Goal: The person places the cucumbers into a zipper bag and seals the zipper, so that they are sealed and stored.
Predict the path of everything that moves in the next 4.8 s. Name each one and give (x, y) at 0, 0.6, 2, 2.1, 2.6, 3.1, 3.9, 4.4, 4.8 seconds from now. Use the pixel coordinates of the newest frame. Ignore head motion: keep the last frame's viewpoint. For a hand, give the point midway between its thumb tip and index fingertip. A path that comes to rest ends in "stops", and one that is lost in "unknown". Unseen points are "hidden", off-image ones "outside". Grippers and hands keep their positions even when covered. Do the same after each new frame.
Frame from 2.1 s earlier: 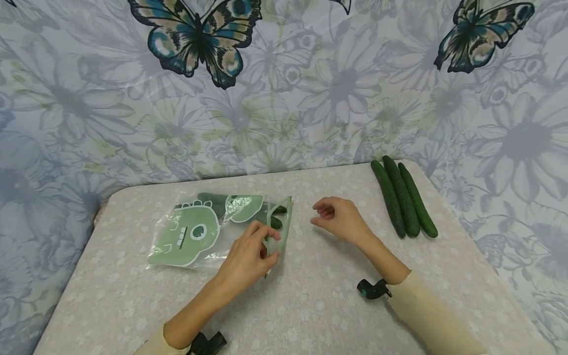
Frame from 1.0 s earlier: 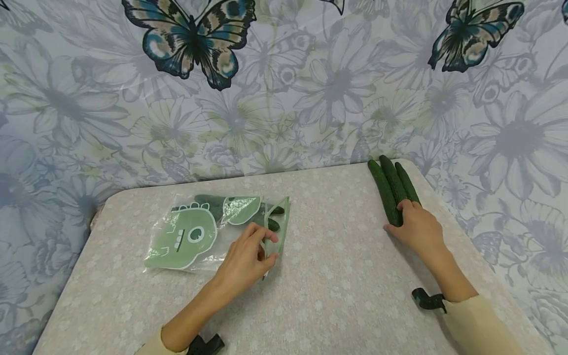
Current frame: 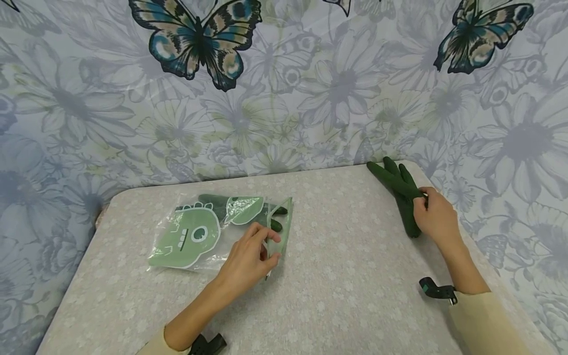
slim green cucumber: (398, 183) (399, 184) (388, 200) (387, 200) (381, 203) (369, 207) (354, 212) (345, 217) (333, 221)
right hand: (413, 193) (415, 192) (410, 205) (408, 206) (402, 209) (392, 211) (379, 214) (370, 219) (363, 222)

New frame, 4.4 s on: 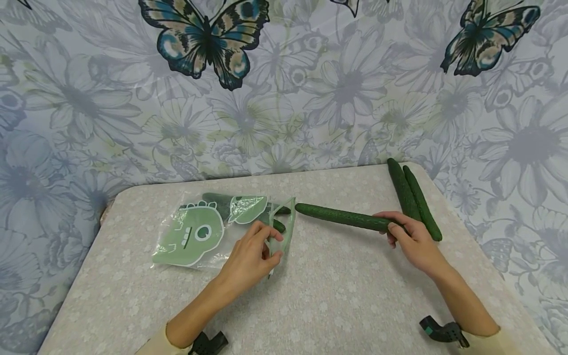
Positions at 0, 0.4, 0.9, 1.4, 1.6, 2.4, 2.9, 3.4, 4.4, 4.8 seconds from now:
slim green cucumber: (350, 218) (338, 221) (328, 222) (317, 225) (312, 226) (289, 227) (279, 227) (267, 226) (254, 225) (250, 226)
right hand: (375, 220) (367, 223) (355, 222) (343, 223) (338, 224) (312, 223) (302, 223) (292, 222) (274, 225) (288, 236)

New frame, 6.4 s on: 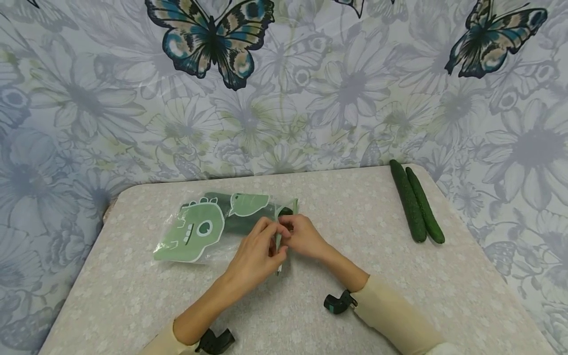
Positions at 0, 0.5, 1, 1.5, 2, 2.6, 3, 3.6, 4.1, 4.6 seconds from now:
thick dark green cucumber: (409, 200) (409, 200) (409, 200) (409, 200) (409, 200) (410, 199) (409, 200) (410, 200) (411, 199) (421, 189)
curved green cucumber: (425, 205) (425, 205) (425, 205) (425, 205) (425, 205) (425, 205) (440, 202) (435, 200) (428, 182) (428, 182)
right hand: (273, 236) (274, 229) (313, 225) (359, 221) (396, 218) (408, 221) (408, 221) (409, 222) (409, 220) (426, 202)

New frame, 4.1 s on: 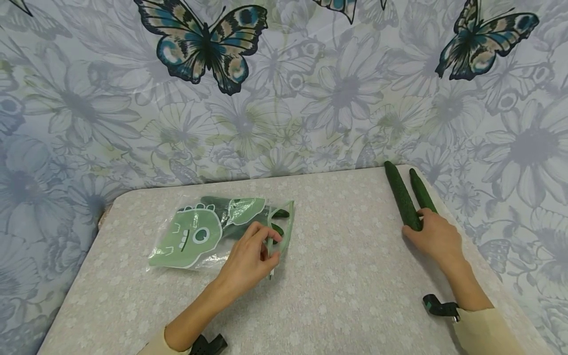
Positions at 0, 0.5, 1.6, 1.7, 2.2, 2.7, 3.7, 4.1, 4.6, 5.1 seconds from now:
thick dark green cucumber: (405, 199) (414, 189) (418, 187) (419, 187) (418, 189) (412, 189) (394, 197) (387, 203) (376, 211) (367, 218)
right hand: (404, 220) (420, 203) (429, 196) (430, 196) (433, 198) (428, 200) (412, 206) (408, 211) (399, 217) (394, 221)

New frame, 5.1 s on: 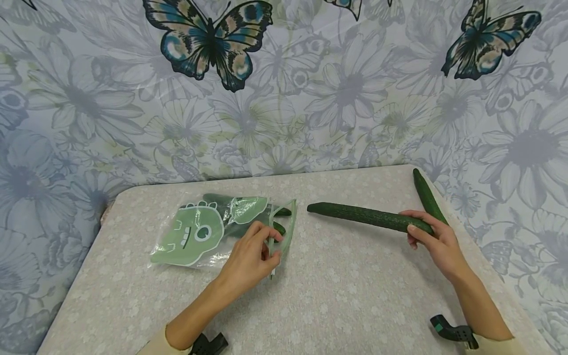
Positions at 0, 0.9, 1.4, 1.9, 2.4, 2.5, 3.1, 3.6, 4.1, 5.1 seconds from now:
thick dark green cucumber: (371, 217) (355, 220) (344, 222) (327, 227) (308, 230) (305, 230) (292, 232) (283, 233) (272, 232) (247, 232)
right hand: (397, 221) (383, 222) (373, 223) (358, 225) (339, 226) (336, 226) (321, 227) (309, 227) (297, 227) (273, 231)

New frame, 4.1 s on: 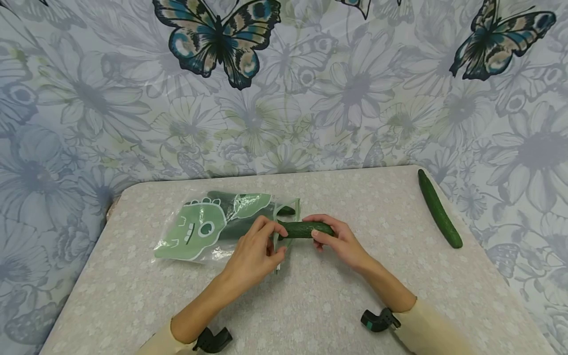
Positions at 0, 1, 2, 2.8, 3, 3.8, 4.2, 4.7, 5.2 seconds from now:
thick dark green cucumber: (277, 231) (251, 230) (245, 232) (237, 231) stops
right hand: (301, 226) (277, 229) (282, 244) (272, 234) (270, 235) (268, 241) (277, 241) (322, 233) (384, 224)

